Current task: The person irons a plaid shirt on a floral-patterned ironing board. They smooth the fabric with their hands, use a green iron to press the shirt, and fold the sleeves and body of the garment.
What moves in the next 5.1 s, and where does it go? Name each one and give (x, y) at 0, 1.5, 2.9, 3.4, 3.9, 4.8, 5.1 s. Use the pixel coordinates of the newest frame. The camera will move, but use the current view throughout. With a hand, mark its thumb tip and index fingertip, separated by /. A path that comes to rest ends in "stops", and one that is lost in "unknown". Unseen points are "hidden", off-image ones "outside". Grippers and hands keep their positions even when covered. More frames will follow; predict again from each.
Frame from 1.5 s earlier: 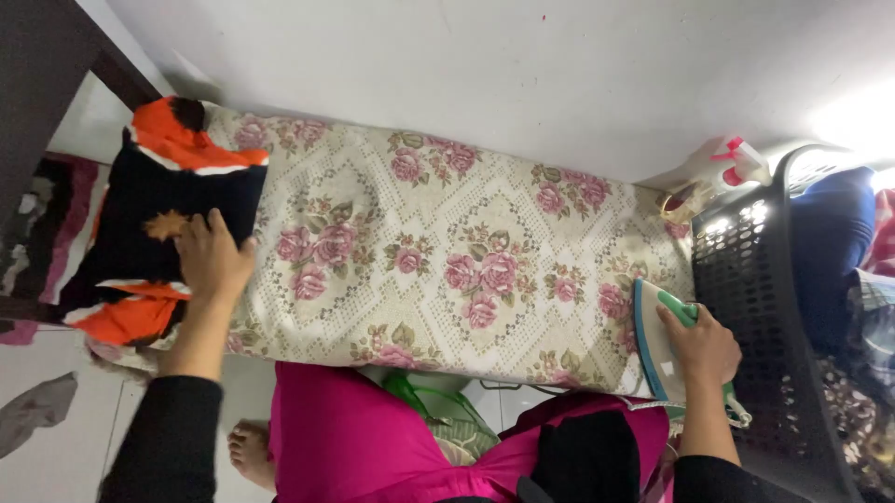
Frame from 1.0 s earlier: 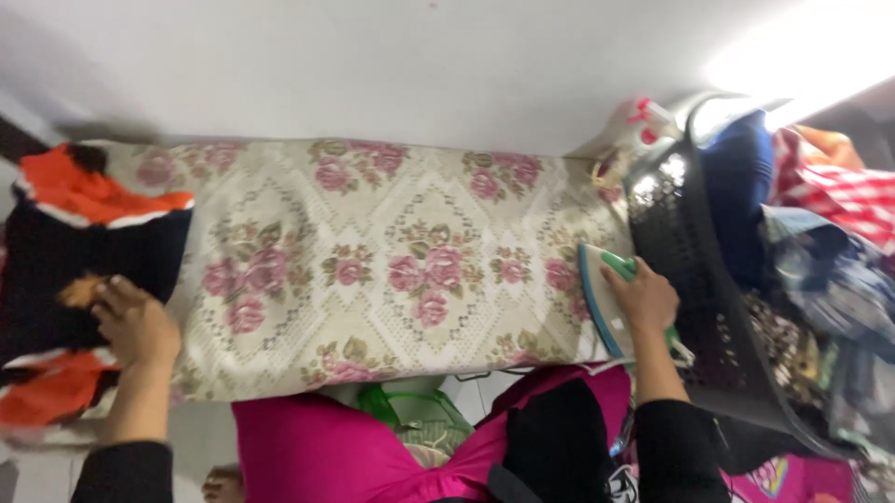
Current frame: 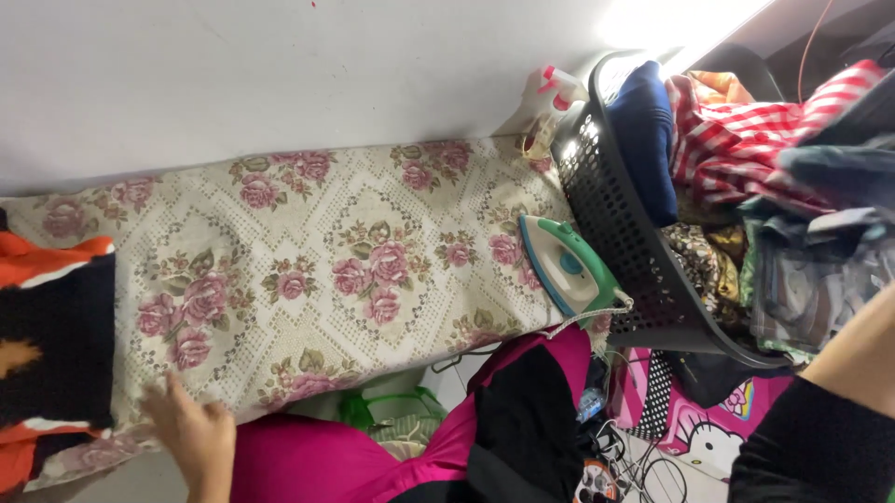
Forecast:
blue-green plaid shirt: (846, 175) (302, 438) (354, 353) (456, 251) (423, 223) (358, 278) (356, 281)
left hand: (211, 409)/(167, 371) (238, 392)/(249, 391) outside/(62, 364) (225, 68)/(255, 49) (153, 5)/outside (188, 372)/(190, 380) (182, 387)/(167, 392)
right hand: (809, 217)/(805, 202) (562, 338)/(528, 330) (661, 346)/(664, 279) (810, 162)/(805, 152) unknown

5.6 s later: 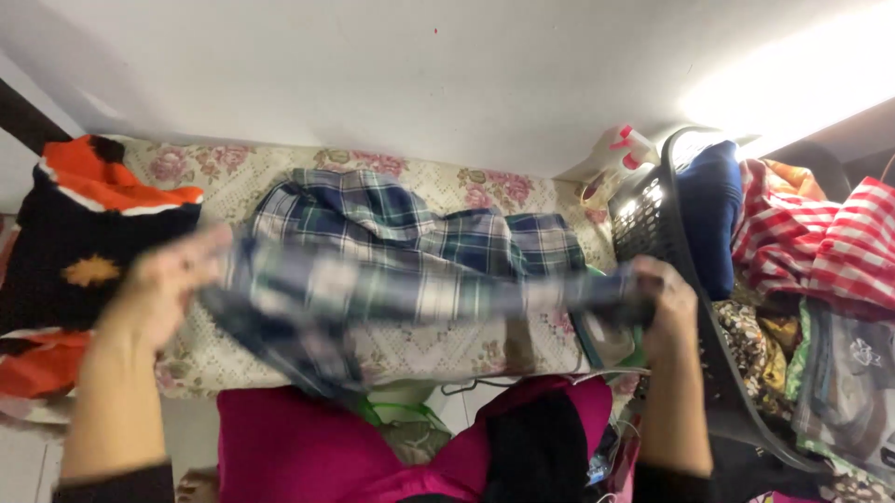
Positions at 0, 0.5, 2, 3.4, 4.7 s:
green and white iron: (610, 340) (610, 340) (603, 299) (412, 290) (389, 277)
blue-green plaid shirt: (413, 265) (404, 185) (392, 267) (387, 256) (387, 256)
left hand: (213, 270)/(223, 230) (152, 218)/(136, 131) (231, 285)/(230, 269) (222, 307)/(219, 279) (222, 306)/(217, 283)
right hand: (647, 282)/(647, 265) (658, 266)/(686, 226) (617, 281)/(639, 292) (395, 291)/(414, 272) (364, 279)/(379, 257)

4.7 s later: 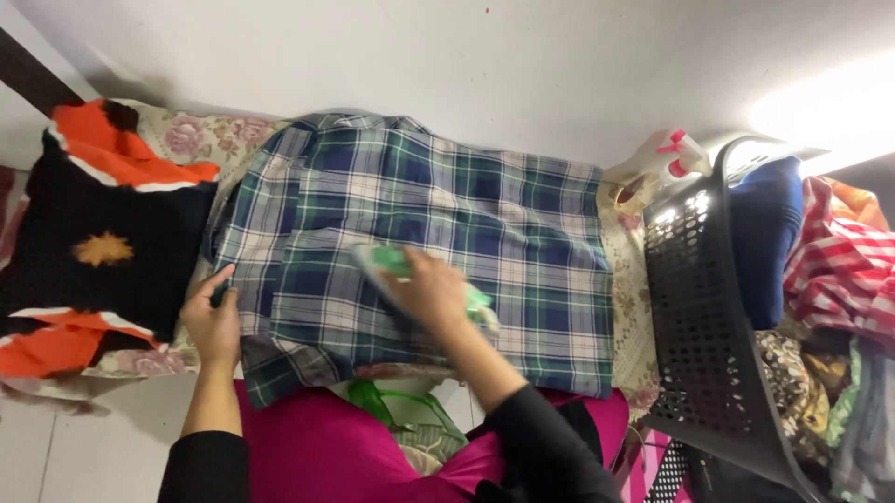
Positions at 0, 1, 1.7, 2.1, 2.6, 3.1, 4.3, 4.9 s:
green and white iron: (420, 286) (478, 324) (387, 323) (560, 316) (578, 314) (576, 315) (421, 269) (534, 254)
left hand: (236, 291)/(233, 267) (234, 289)/(232, 266) (235, 288)/(233, 267) (237, 290)/(234, 268) (235, 289)/(232, 267) (233, 289)/(230, 267) (232, 292)/(236, 275) (229, 287)/(231, 286)
right hand: (387, 276)/(403, 253) (453, 333)/(474, 305) (356, 327)/(389, 309) (534, 292)/(567, 295) (554, 299)/(591, 299) (554, 299)/(592, 300) (395, 273)/(429, 258) (510, 240)/(542, 253)

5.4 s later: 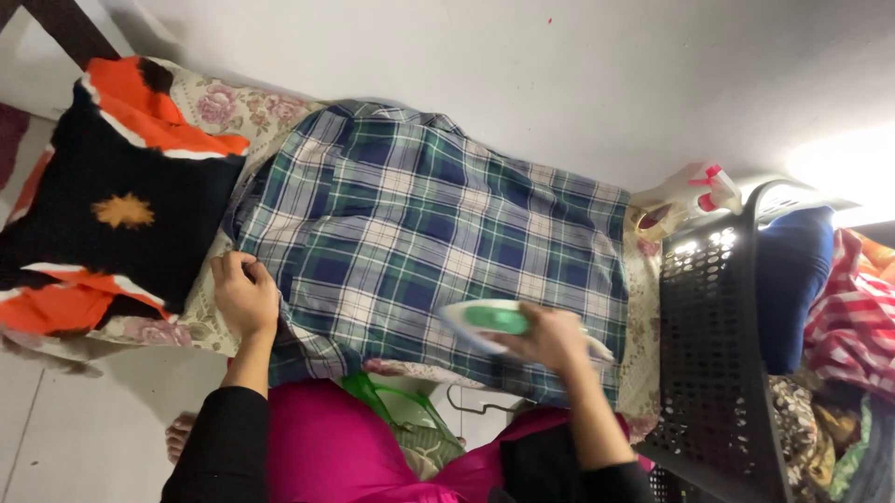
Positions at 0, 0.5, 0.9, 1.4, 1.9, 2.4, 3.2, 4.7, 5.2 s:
green and white iron: (510, 328) (373, 283) (420, 313) (584, 296) (477, 212) (620, 280) (469, 325) (355, 272) (587, 311)
right hand: (493, 337)/(518, 313) (356, 300)/(389, 278) (394, 315)/(432, 303) (569, 282)/(595, 291) (461, 189)/(495, 200) (613, 250)/(638, 271) (448, 321)/(482, 327) (330, 279)/(368, 263) (573, 293)/(602, 307)

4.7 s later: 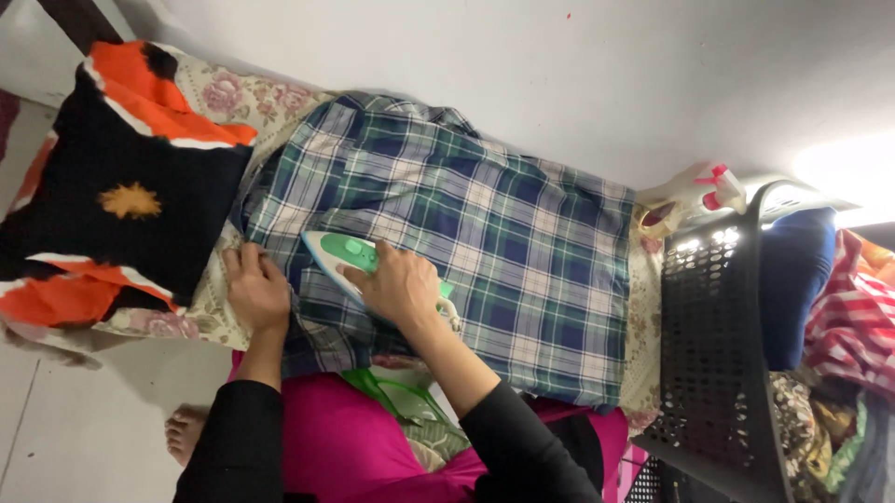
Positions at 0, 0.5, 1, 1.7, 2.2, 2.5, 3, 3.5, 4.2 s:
green and white iron: (364, 268) (591, 309) (476, 238) (600, 291) (507, 290) (425, 304) (591, 307) (656, 342) (668, 349)
left hand: (255, 254)/(260, 258) (257, 260)/(263, 258) (255, 261)/(263, 257) (256, 262)/(261, 258) (257, 262)/(263, 257) (255, 260)/(260, 257) (257, 258)/(264, 256) (259, 264)/(261, 255) (266, 293)/(258, 296)
right hand: (342, 276)/(379, 260) (579, 292)/(607, 306) (460, 220)/(491, 227) (588, 276)/(618, 289) (487, 285)/(517, 282) (408, 315)/(439, 303) (575, 292)/(600, 302) (662, 319)/(688, 336) (590, 383)/(611, 393)

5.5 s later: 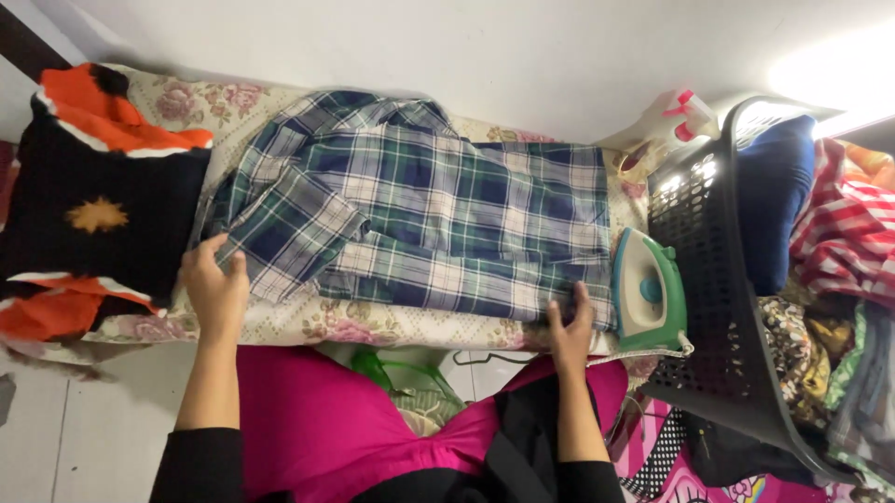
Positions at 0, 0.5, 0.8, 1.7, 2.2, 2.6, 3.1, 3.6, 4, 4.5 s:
green and white iron: (649, 288) (649, 288) (649, 288) (649, 288) (649, 287) (651, 281) (465, 272) (477, 269) (590, 279) (526, 287)
left hand: (239, 252)/(224, 237) (221, 251)/(211, 245) (193, 162)/(190, 156) (233, 233)/(223, 238) (214, 255)/(189, 262) (235, 266)/(221, 247) (255, 280)/(237, 256) (254, 279)/(230, 256) (257, 273)/(232, 251) (224, 265)/(200, 250)
right hand: (554, 301)/(583, 282) (547, 298)/(558, 280) (550, 294)/(558, 278) (511, 271)/(516, 241) (619, 272)/(657, 251) (658, 263)/(682, 271) (437, 278)/(459, 258) (445, 263)/(471, 249) (571, 266)/(602, 262) (505, 285)/(535, 272)

